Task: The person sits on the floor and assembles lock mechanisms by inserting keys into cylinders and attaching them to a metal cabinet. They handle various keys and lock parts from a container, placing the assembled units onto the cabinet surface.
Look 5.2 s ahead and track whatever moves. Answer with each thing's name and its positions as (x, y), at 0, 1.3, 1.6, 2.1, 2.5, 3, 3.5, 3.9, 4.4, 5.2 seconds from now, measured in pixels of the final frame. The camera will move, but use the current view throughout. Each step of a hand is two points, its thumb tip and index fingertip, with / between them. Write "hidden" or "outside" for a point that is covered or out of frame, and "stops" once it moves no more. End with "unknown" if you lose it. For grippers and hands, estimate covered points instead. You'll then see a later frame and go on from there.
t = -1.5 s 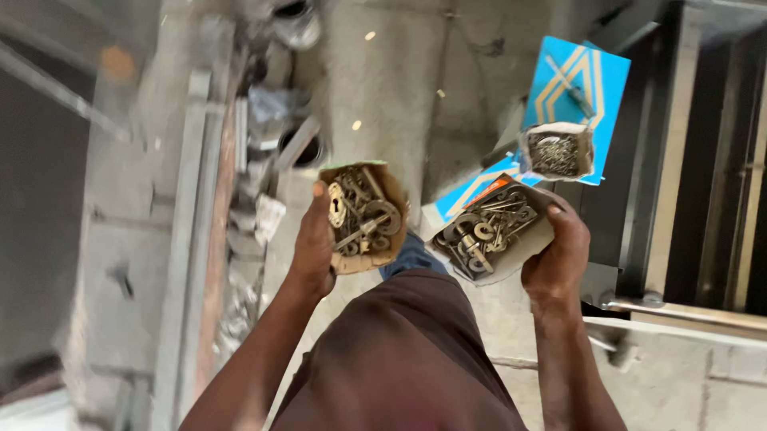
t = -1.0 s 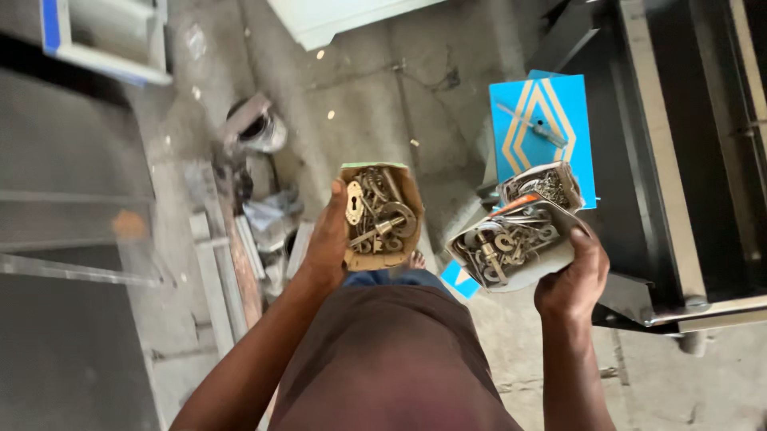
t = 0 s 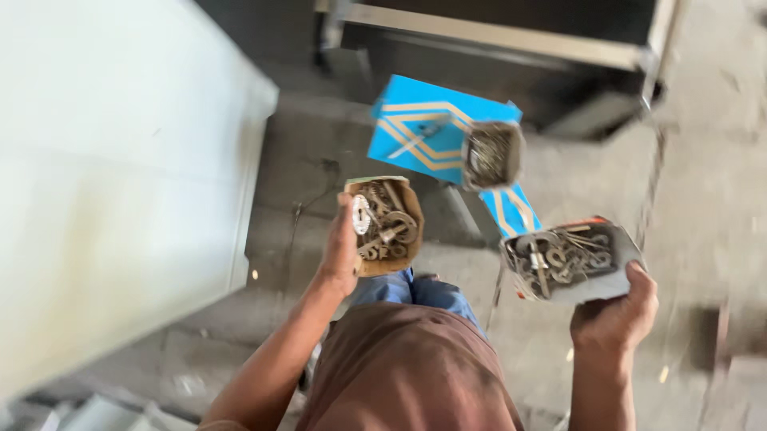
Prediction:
small brown cardboard box of lock parts: (382, 226) (413, 263) (415, 269) (420, 259) (433, 245) (433, 238) stops
white and orange cardboard box of keys: (570, 261) (489, 310) (481, 308) (454, 277) (458, 269) (443, 264) (441, 256) (444, 257) stops
larger bunch of long silver keys: hidden hidden hidden hidden hidden hidden hidden (455, 251) (484, 269) (480, 261)
left hand: (343, 197)/(371, 192) (418, 245)/(416, 238) (422, 262)/(416, 261) (431, 258)/(432, 252) (444, 244)/(448, 235) (437, 253)/(447, 259) (434, 247)/(447, 244) (433, 246)/(444, 243) (442, 246)/(453, 250) (440, 247)/(453, 250)
right hand: (634, 269)/(608, 235) (509, 345)/(500, 327) (490, 331)/(493, 315) (478, 289)/(475, 283) (476, 287)/(474, 282) (463, 268)/(467, 263) (448, 259)/(450, 246) (459, 259)/(463, 255) (484, 273)/(487, 270) (485, 268)/(486, 261)

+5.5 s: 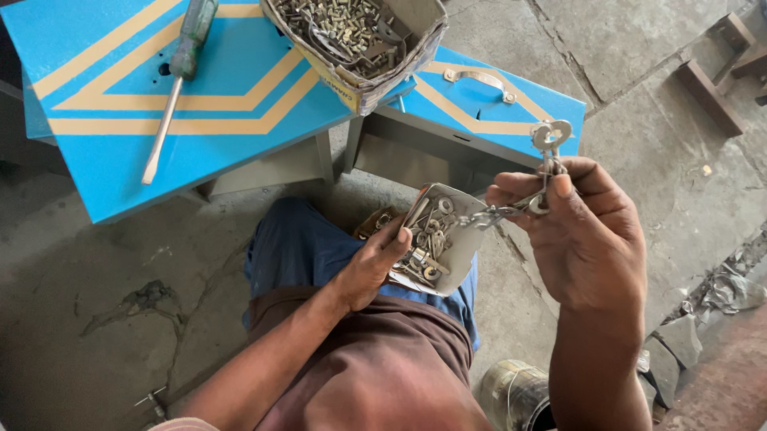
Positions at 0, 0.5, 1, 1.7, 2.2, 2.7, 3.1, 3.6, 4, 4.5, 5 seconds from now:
white and orange cardboard box of keys: (437, 239) (440, 239) (433, 237) (413, 232) (406, 232) (395, 231) (386, 227) (378, 232) (391, 238) (383, 205) (362, 198)
larger bunch of long silver keys: (535, 180) (465, 191) (464, 196) (454, 188) (440, 198) (437, 188) (444, 190) (448, 185) (476, 184) (480, 185) (466, 193)
left hand: (405, 232)/(426, 216) (404, 229)/(424, 216) (393, 230)/(414, 216) (373, 226)/(393, 211) (367, 227)/(389, 212) (361, 229)/(379, 212) (351, 228)/(371, 216) (343, 230)/(364, 216) (375, 229)/(388, 222) (369, 202)/(374, 194) (377, 203)/(370, 192)
right hand: (570, 182)/(549, 168) (490, 192)/(480, 177) (487, 203)/(483, 184) (479, 191)/(481, 170) (465, 182)/(465, 184) (464, 175)/(453, 166) (457, 191)/(448, 181) (461, 175)/(454, 180) (492, 178)/(490, 179) (495, 184)/(490, 182) (477, 191)/(474, 190)

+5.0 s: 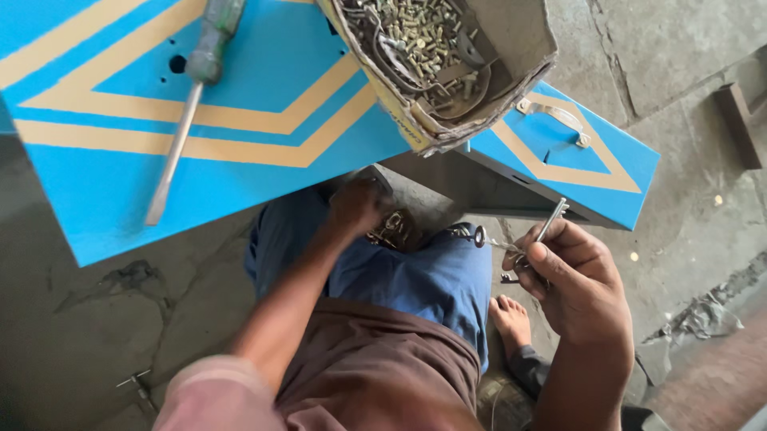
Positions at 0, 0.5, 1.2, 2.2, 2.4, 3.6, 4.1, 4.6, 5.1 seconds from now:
white and orange cardboard box of keys: (374, 189) (361, 201) stops
larger bunch of long silver keys: (523, 244) (502, 244) (509, 258) (576, 166) (576, 169) (562, 176) (536, 166) (535, 170) (537, 158)
left hand: (390, 198)/(384, 183) (438, 256)/(440, 240) (419, 289)/(423, 255) (464, 247)/(443, 262) (478, 270)/(451, 270) (510, 180)/(510, 179) (502, 173)/(496, 168) (499, 177)/(494, 173) (506, 163)/(495, 174)
right hand: (537, 246)/(533, 242) (529, 224)/(515, 229) (574, 240)/(562, 235) (581, 167)/(578, 163) (580, 172)/(576, 161) (547, 174)/(561, 208) (537, 190)/(546, 195) (546, 189)/(574, 205) (534, 146)/(549, 186)

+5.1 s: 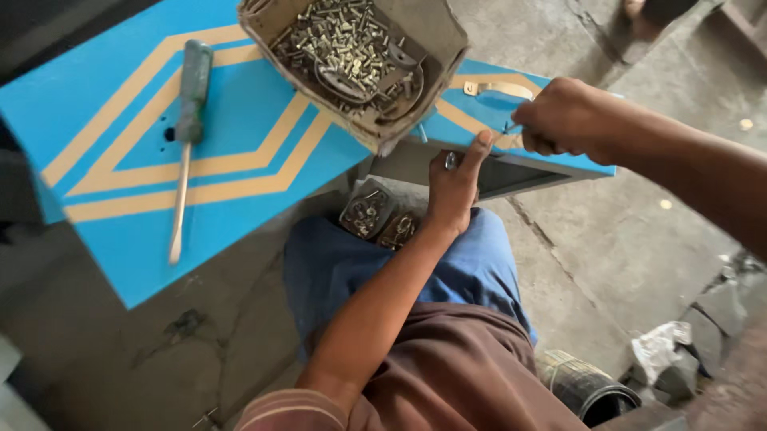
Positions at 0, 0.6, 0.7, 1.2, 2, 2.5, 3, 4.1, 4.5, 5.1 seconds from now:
larger bunch of long silver keys: (513, 125) (575, 109) (623, 82) (726, 182) (626, 155) (577, 123) (541, 113) (505, 94) (510, 114) (517, 140)
left hand: (485, 138)/(482, 152) (448, 218)/(444, 219) (437, 235)/(438, 230) (561, 256)/(586, 223) (668, 109)/(681, 66) (593, 46)/(609, 18) (504, 98)/(501, 65) (463, 101)/(474, 51) (478, 123)/(487, 79) (494, 150)/(507, 111)
right hand: (510, 115)/(537, 148) (558, 98)/(564, 127) (623, 73)/(602, 106) outside (575, 160)/(589, 108) (557, 108)/(562, 111) (530, 107)/(545, 102) (518, 107)/(544, 96) (521, 104)/(531, 115) (524, 119)/(544, 141)

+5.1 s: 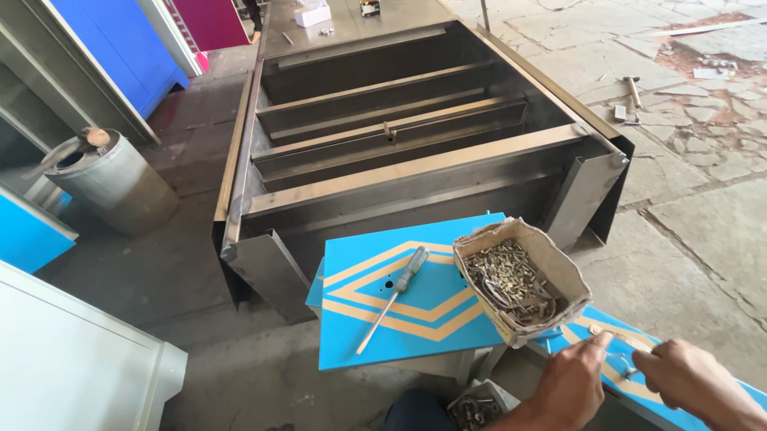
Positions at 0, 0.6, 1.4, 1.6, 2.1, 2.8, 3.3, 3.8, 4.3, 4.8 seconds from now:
white and orange cardboard box of keys: (477, 407) (477, 407) (477, 407) (477, 407) (477, 407) (477, 407) (479, 411) (485, 396) (482, 430) outside
larger bunch of long silver keys: (628, 369) (720, 377) (657, 375) (533, 409) (366, 253) (377, 278) (370, 291) stops
left hand: (596, 360)/(608, 333) (563, 364)/(595, 370) (567, 386)/(582, 387) (493, 349)/(548, 370) (382, 263)/(375, 269) (378, 290)/(373, 268) (346, 328)/(335, 309) (356, 322)/(346, 310) (414, 366)/(407, 354) (450, 411)/(465, 378)
right hand: (639, 357)/(663, 384) (597, 418)/(615, 419) (705, 375)/(700, 366) (573, 348)/(572, 344) (481, 390)/(480, 380) (523, 414)/(520, 408) (503, 410)/(512, 404) (522, 412)/(527, 417) (552, 424)/(563, 411) (495, 386)/(501, 358)

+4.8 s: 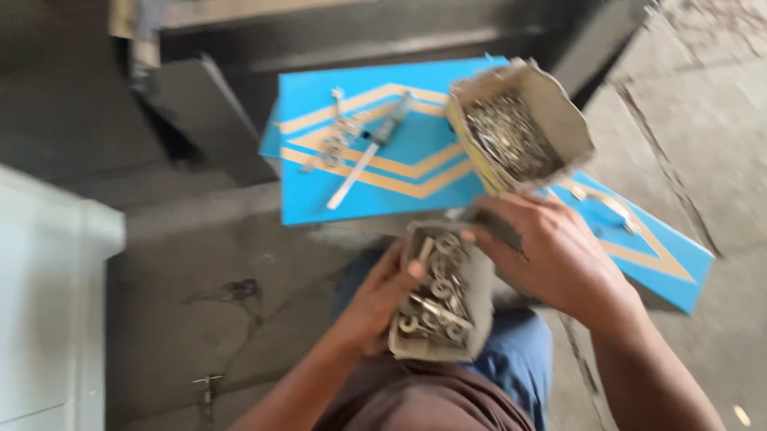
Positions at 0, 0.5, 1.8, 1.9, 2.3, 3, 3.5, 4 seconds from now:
white and orange cardboard box of keys: (441, 293) (468, 296) (446, 302) (435, 301) (430, 304) (442, 302) (443, 294) (439, 296)
smaller bunch of silver keys: hidden hidden (618, 214) (611, 213) (624, 247) (602, 255) (595, 259) (620, 239)
left hand: (418, 266)/(430, 237) (429, 265)/(434, 234) (409, 274)/(423, 255) (399, 273)/(414, 255) (394, 277)/(416, 260) (408, 289)/(415, 269) stops
right hand: (472, 242)/(480, 216) (487, 264)/(469, 248) (634, 210)/(629, 211) (626, 213)/(624, 215) (606, 218)/(614, 228) (593, 260)/(620, 257) (601, 254)/(584, 240) (634, 219)/(627, 226)

